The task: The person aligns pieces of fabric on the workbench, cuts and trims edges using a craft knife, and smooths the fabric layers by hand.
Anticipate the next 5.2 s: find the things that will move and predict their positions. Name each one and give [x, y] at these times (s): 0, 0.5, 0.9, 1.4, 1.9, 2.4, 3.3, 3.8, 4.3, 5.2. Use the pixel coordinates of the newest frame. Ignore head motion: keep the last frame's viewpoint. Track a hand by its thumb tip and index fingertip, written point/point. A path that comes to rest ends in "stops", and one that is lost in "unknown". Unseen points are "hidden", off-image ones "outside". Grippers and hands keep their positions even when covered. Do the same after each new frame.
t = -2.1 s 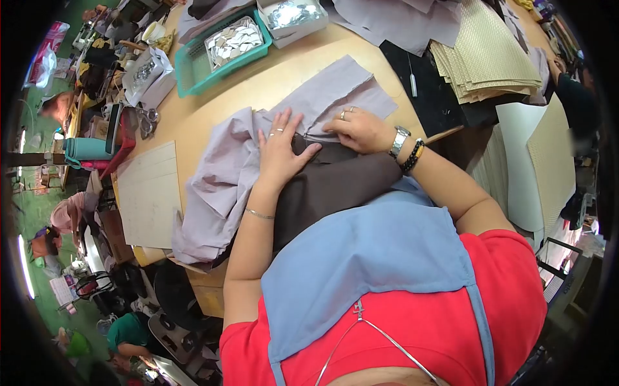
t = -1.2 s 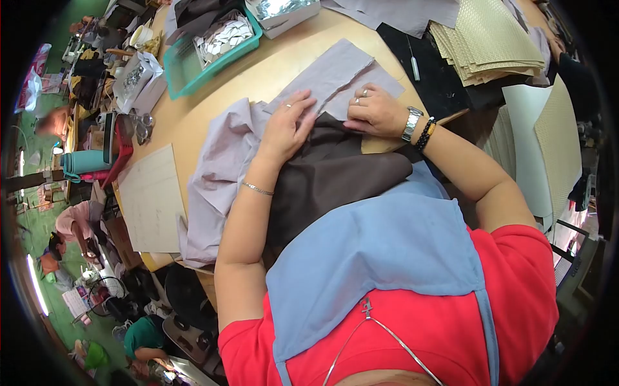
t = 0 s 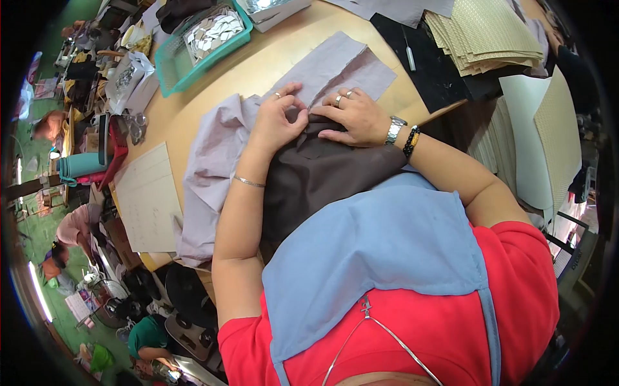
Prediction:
left hand: [305, 113]/[301, 109] [297, 111]/[296, 106] [286, 118]/[291, 111] [302, 124]/[303, 113] [321, 121]/[319, 95] [337, 100]/[332, 74] [356, 74]/[350, 48] [355, 76]/[348, 51] [343, 100]/[330, 77] [317, 134]/[305, 113]
right hand: [323, 137]/[314, 110] [319, 142]/[310, 110] [315, 144]/[309, 119] [322, 135]/[318, 100] [334, 118]/[336, 81] [344, 97]/[347, 62] [350, 69]/[357, 42] [354, 73]/[353, 48] [353, 90]/[349, 58] [339, 123]/[327, 83]

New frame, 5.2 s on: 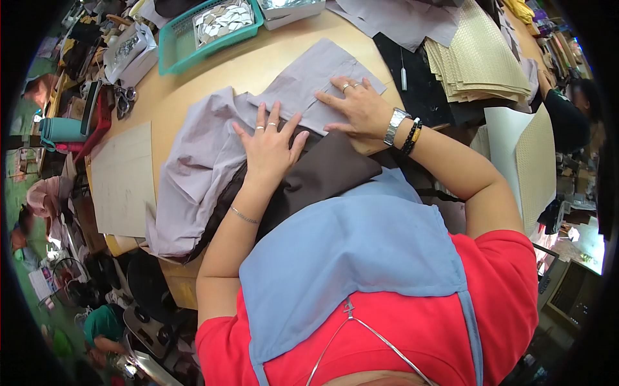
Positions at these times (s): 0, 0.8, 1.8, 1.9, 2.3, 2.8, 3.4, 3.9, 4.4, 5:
brown and lilac fabric piece: [276, 152] [271, 153] [270, 149] [265, 153] [267, 135] [444, 51] [531, 104] stops
left hand: [304, 136]/[296, 114] [301, 140]/[291, 121] [283, 145]/[267, 125] [273, 140]/[261, 125] [326, 113]/[330, 95] [300, 126]/[283, 98] [310, 134]/[302, 110] [311, 135]/[303, 115] [311, 134]/[302, 115] [262, 102]/[294, 88]
right hand: [328, 128]/[323, 89] [312, 136]/[302, 111] [349, 93]/[361, 64] [341, 112]/[350, 76] [295, 142]/[292, 122] [476, 62]/[478, 45] [547, 143]/[546, 145] [566, 164]/[557, 190] [450, 9]/outside [330, 31]/[314, 34]

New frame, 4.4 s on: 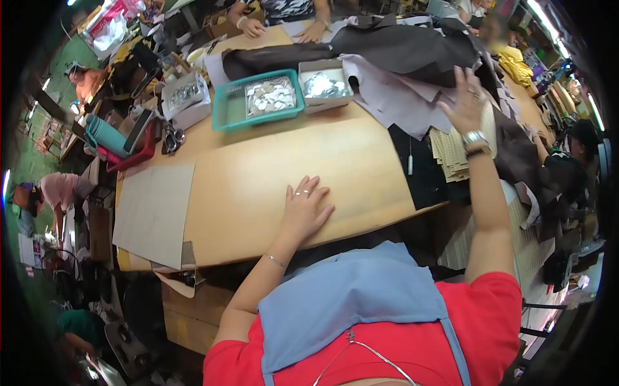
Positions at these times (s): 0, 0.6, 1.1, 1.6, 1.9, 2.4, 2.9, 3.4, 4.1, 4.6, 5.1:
grey-handled craft knife: [410, 162] [410, 162] [410, 162] [409, 167] [409, 169] [387, 159] [415, 115] [398, 147] [360, 209] [435, 102] [469, 39]
brown and lilac fabric piece: [411, 56] [366, 82] [294, 151] [247, 166] [249, 166] [249, 165] [251, 163] [250, 155] [226, 177] [224, 204] [250, 203]
brown and lilac fabric piece: [401, 101] [401, 101] [401, 101] [401, 101] [401, 101] [401, 101] [401, 101] [401, 72] [336, 140] [267, 166] [231, 159]
left hand: [331, 207]/[325, 191] [298, 175]/[323, 168] [270, 183]/[265, 178] [292, 210]/[267, 175] [307, 207]/[302, 195] [309, 189]/[304, 187] [325, 207]/[307, 178] [325, 207]/[308, 180] [312, 177]/[324, 174] [239, 192]/[206, 181] [191, 187]/[174, 172]
right hand: [449, 98]/[457, 74] [355, 130]/[344, 130] [362, 153]/[365, 142] [398, 159]/[404, 149] [404, 167]/[407, 163] [384, 158]/[381, 147] [404, 103]/[407, 93] [421, 70]/[422, 52] [351, 202]/[341, 194] [434, 75]/[447, 82] [460, 26]/[465, 31]

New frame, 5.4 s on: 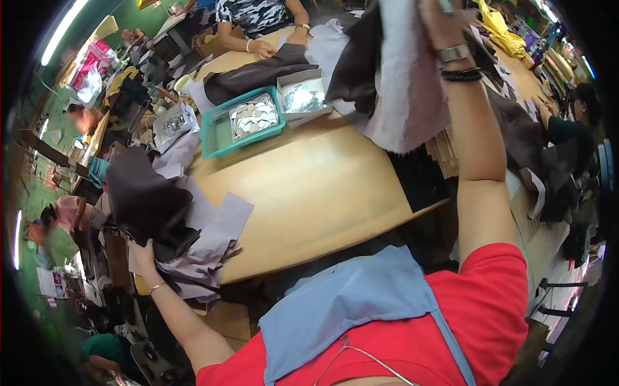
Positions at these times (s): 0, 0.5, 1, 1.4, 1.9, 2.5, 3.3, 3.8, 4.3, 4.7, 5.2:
grey-handled craft knife: [445, 6] [297, 244] [387, 145] [353, 137] [312, 216] [371, 158] [411, 120] [392, 167] [330, 248] [374, 170] [370, 146]
brown and lilac fabric piece: [392, 77] [295, 139] [176, 202] [171, 207] [166, 219] stops
brown and lilac fabric piece: hidden [338, 80] [338, 80] [338, 80] [328, 133] [301, 200] [310, 211] [319, 206] [313, 209] [307, 215] [304, 212]
left hand: [151, 238]/[127, 235] [255, 209]/[256, 200] [91, 219]/[88, 215] [154, 229]/[138, 223] [244, 197]/[267, 187] [228, 212]/[212, 196] [209, 190]/[207, 181] [319, 226]/[310, 206] [308, 217]/[305, 209] [280, 212]/[288, 209] [286, 213]/[290, 216]
right hand: outside [278, 244]/[283, 233] [368, 139]/[372, 128] [333, 132]/[343, 115] [301, 212]/[308, 213] [350, 157]/[357, 141] [386, 115]/[381, 113] [377, 169]/[382, 152] [319, 243]/[315, 237] [356, 168]/[366, 146] [362, 141]/[361, 133]

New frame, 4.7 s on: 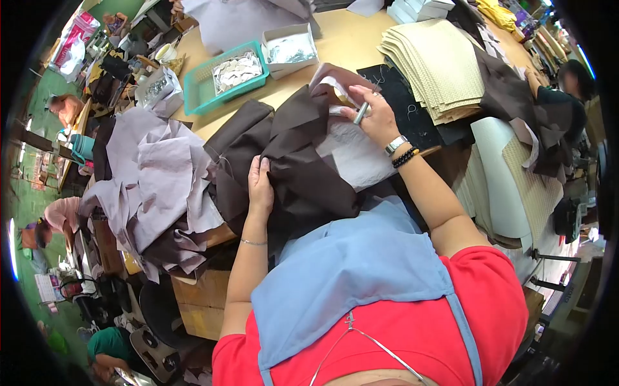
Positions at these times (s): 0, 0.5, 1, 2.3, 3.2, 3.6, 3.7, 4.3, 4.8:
grey-handled craft knife: [362, 111] [357, 90] [393, 47] [324, 120] [342, 126] [353, 123] [356, 123] [376, 95] [407, 79]
brown and lilac fabric piece: [295, 159] [291, 158] [298, 157] [241, 186] [250, 183] [249, 181] [246, 180] [249, 179] [268, 173]
left hand: [266, 158]/[274, 156] [273, 159]/[277, 162] [250, 154]/[256, 157] [287, 117]/[292, 110] [296, 124]/[320, 127] [282, 119]/[294, 110] [281, 119]/[284, 106] [318, 137]/[322, 118] [277, 200]/[285, 183]
right hand: [343, 110]/[353, 88] [349, 85]/[347, 77] [379, 41]/[374, 32] [305, 120]/[306, 107] [318, 124]/[308, 113] [328, 124]/[319, 110] [331, 122]/[325, 105] [354, 97]/[351, 94] [374, 68]/[370, 55]

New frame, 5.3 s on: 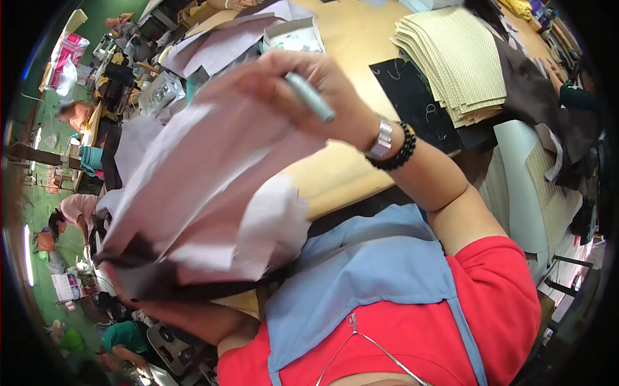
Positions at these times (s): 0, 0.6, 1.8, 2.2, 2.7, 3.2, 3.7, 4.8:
grey-handled craft knife: [308, 95] [367, 86] [358, 170] [355, 170] [363, 172] [378, 158] [345, 172] [353, 179]
brown and lilac fabric piece: [208, 207] [282, 177] [280, 186] [280, 191] [282, 192] [281, 196] stops
left hand: [105, 250]/[116, 232] [306, 132]/[302, 110] [323, 154]/[297, 124] [312, 154]/[305, 150] [325, 162]/[307, 138] [323, 164]/[304, 138] [308, 162]/[296, 151] [321, 167]/[309, 145]
right hand: [249, 90]/[247, 85] [357, 84]/[365, 83] [346, 167]/[349, 163] [343, 182]/[337, 162] [348, 176]/[353, 165] [354, 160]/[349, 146] [326, 172]/[326, 160] [335, 181]/[337, 167]

